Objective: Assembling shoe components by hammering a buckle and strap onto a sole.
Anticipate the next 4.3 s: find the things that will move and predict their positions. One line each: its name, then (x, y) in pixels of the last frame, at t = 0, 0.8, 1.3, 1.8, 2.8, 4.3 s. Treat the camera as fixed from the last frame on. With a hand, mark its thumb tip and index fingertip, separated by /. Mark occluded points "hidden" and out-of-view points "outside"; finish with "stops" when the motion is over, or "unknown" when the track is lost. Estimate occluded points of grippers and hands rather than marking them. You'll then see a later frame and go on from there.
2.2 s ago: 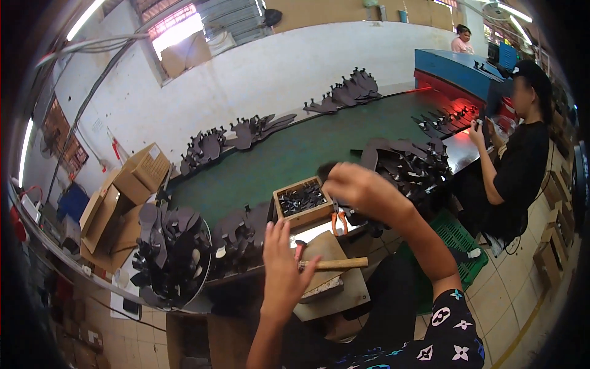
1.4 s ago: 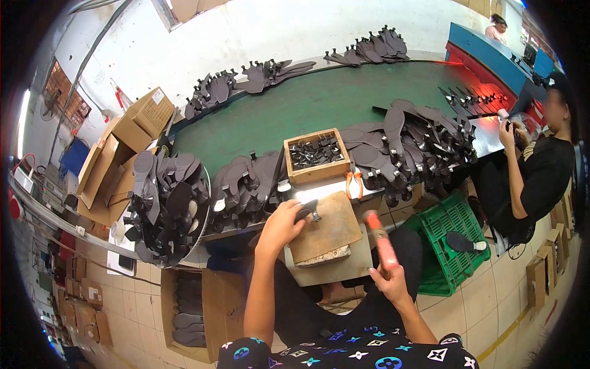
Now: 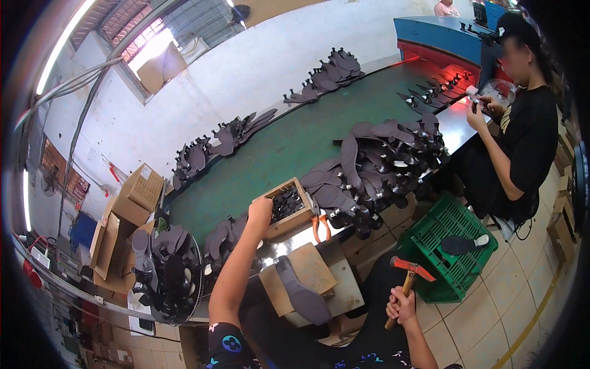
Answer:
red-headed hammer with wooden handle: (408, 279) (364, 261) (344, 276) (304, 234) (299, 260) (293, 295)
dark grey heeled shoe sole: (301, 291) (301, 291) (301, 291) (312, 292) (318, 295) (320, 360)
small black heel tip: hidden (297, 294) (300, 293) (289, 259) (290, 264) (309, 327)
left hand: (266, 210)/(266, 209) (292, 303)/(294, 292) (295, 298)/(303, 296) (289, 261)/(284, 255) (293, 270)/(293, 261) (309, 338)/(311, 343)
right hand: (393, 289)/(397, 301) (320, 290)/(318, 278) (304, 304)/(306, 294) (293, 263)/(294, 254) (300, 286)/(299, 274) (305, 306)/(301, 295)

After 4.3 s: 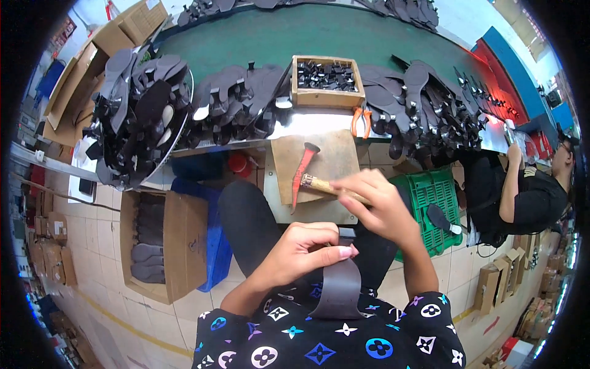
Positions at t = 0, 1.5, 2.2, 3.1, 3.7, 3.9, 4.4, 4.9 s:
red-headed hammer with wooden handle: (318, 184) (337, 202) (337, 202) (337, 202) (365, 198) (411, 206) (403, 227) (421, 232)
dark grey heeled shoe sole: (339, 281) (255, 70) stops
dark grey heeled shoe sole: (415, 87) (415, 87) (415, 87) (402, 100) (315, 197) (329, 216) (345, 195) (352, 195)
work stool topped with a brown board: (314, 173) (314, 173) (306, 184) (321, 184) stops
left hand: (346, 250)/(339, 256) (268, 139)/(273, 145) (261, 173)/(278, 165) (308, 164)/(282, 121) (304, 191)/(288, 146) (326, 166)/(325, 148) (322, 135)/(318, 129) (315, 85)/(316, 82)
right hand: (341, 204)/(338, 187) (369, 168)/(363, 168) (318, 195)/(317, 185) (404, 94)/(396, 93) (366, 216)/(375, 211) (394, 215)/(394, 222) (396, 228)/(395, 229) (402, 222)/(396, 223)

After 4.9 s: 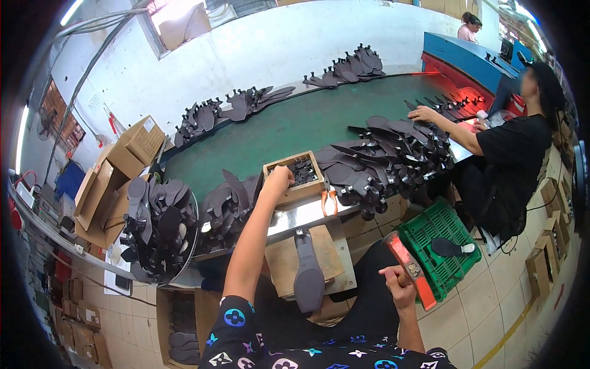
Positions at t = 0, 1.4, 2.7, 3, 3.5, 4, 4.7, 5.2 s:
red-headed hammer with wooden handle: (408, 272) (359, 233) (303, 235) (300, 241) (328, 244) (318, 246) (331, 251) (304, 257)
dark grey heeled shoe sole: (308, 273) (308, 273) (317, 286) (318, 287) (316, 286) (316, 286) (320, 284) (325, 333)
small black heel tip: hidden (317, 261) hidden hidden (306, 244) (304, 245) (315, 272) (326, 298)
left hand: (290, 182)/(291, 179) (317, 268)/(307, 263) (307, 251)/(303, 239) (305, 250)/(302, 242) (306, 250)/(308, 239) (307, 254)/(290, 228) (310, 258)/(305, 237) (325, 311)/(323, 311)
right hand: (385, 271)/(382, 273) (322, 266)/(321, 255) (309, 247)/(308, 238) (309, 250)/(309, 242) (334, 266)/(334, 256) (329, 266)/(330, 256) (334, 270)/(338, 262) (321, 264)/(314, 250)

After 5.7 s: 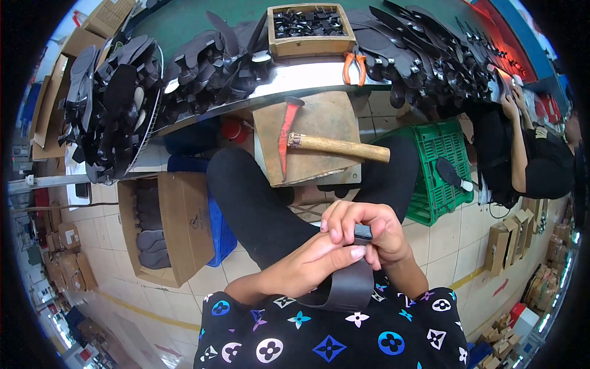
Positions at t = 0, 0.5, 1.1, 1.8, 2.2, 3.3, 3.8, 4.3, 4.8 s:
red-headed hammer with wooden handle: (315, 143) (315, 143) (315, 143) (315, 143) (315, 143) (452, 186) (458, 163) (484, 146) (451, 125)
dark grey heeled shoe sole: (348, 281) (363, 279) (429, 221) (468, 46) hidden hidden hidden hidden hidden
dark grey heeled shoe sole: hidden hidden hidden hidden (465, 18) (301, 161) stops
small black heel tip: (362, 232) (408, 193) (441, 161) hidden hidden hidden hidden hidden hidden
small black heel tip: hidden hidden hidden hidden hidden hidden (358, 36) (399, 163) (371, 163)
left hand: (361, 252)/(372, 261) (368, 250)/(369, 237) (444, 169)/(445, 127) (365, 141)/(351, 102) (355, 125)/(333, 73) (307, 27)/(302, 23) (355, 39)/(350, 33) (379, 173)/(392, 167) (359, 172)/(357, 166)
right hand: (390, 224)/(345, 244) (362, 241)/(341, 231) (434, 234)/(422, 203) (481, 65)/(494, 67) (473, 24)/(463, 28) (428, 188)/(416, 192) (433, 162)/(421, 159) (414, 178)/(402, 154) (383, 166)/(375, 152)

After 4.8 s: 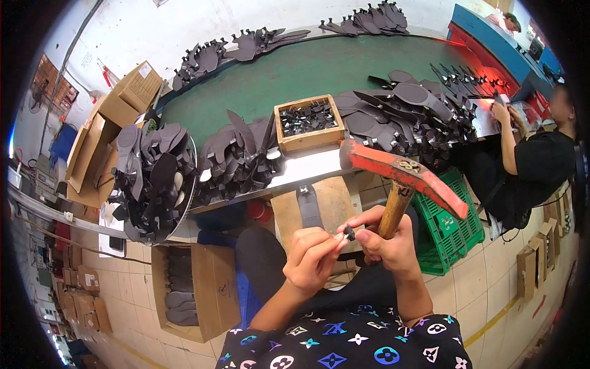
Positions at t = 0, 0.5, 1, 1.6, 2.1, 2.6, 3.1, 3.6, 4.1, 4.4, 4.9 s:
red-headed hammer with wooden handle: (400, 192) (357, 175) (310, 183) (339, 198) (339, 207) (370, 189) (320, 220) (327, 223) stops
dark grey heeled shoe sole: (311, 214) (314, 238) (326, 240) (326, 241) (329, 246) (329, 246) (335, 305) (328, 316) (347, 314) (346, 301) (202, 126)
small black heel tip: (349, 232) (328, 201) (321, 199) (314, 197) (313, 200) (313, 203) (339, 264) (353, 281) (359, 277) (348, 256) hidden
left hand: (343, 240)/(337, 236) (318, 202)/(298, 185) (311, 203)/(306, 192) (312, 204)/(312, 193) (321, 212)/(289, 179) (316, 212)/(313, 196) (340, 275)/(345, 281) (353, 293)/(368, 302) (358, 288)/(367, 299) (351, 267)/(359, 265) (196, 144)/(184, 145)
right hand: (356, 233)/(353, 224) (334, 206)/(334, 203) (316, 200)/(315, 190) (344, 228)/(345, 213) (346, 233)/(347, 218) (364, 218)/(367, 208) (338, 234)/(336, 215) (362, 295)/(345, 275) (367, 265)/(350, 284) (366, 248)/(331, 249) (418, 218)/(405, 218)

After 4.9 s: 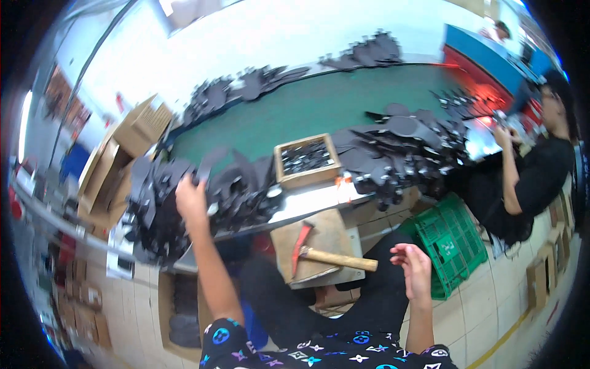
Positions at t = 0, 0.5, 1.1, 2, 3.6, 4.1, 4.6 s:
red-headed hammer with wooden handle: (323, 256) (323, 256) (323, 256) (408, 268) (378, 238) (348, 204) (310, 213)
dark grey heeled shoe sole: (412, 128) (413, 131) (350, 172) (305, 259) (305, 259) (302, 268) (312, 275)
small black heel tip: hidden hidden hidden hidden (342, 256) (328, 227) hidden
left hand: (203, 181)/(191, 182) (205, 216)/(195, 218) (307, 233)/(280, 195) (290, 174)/(288, 172) (339, 262)/(335, 250) (317, 226)/(305, 212) (316, 233)/(311, 222)
right hand: (409, 246)/(398, 248) (428, 139)/(438, 129) (372, 181)/(350, 174) (393, 280)/(394, 289) (348, 259)/(348, 249) (332, 234)/(332, 228) (315, 228)/(315, 220)

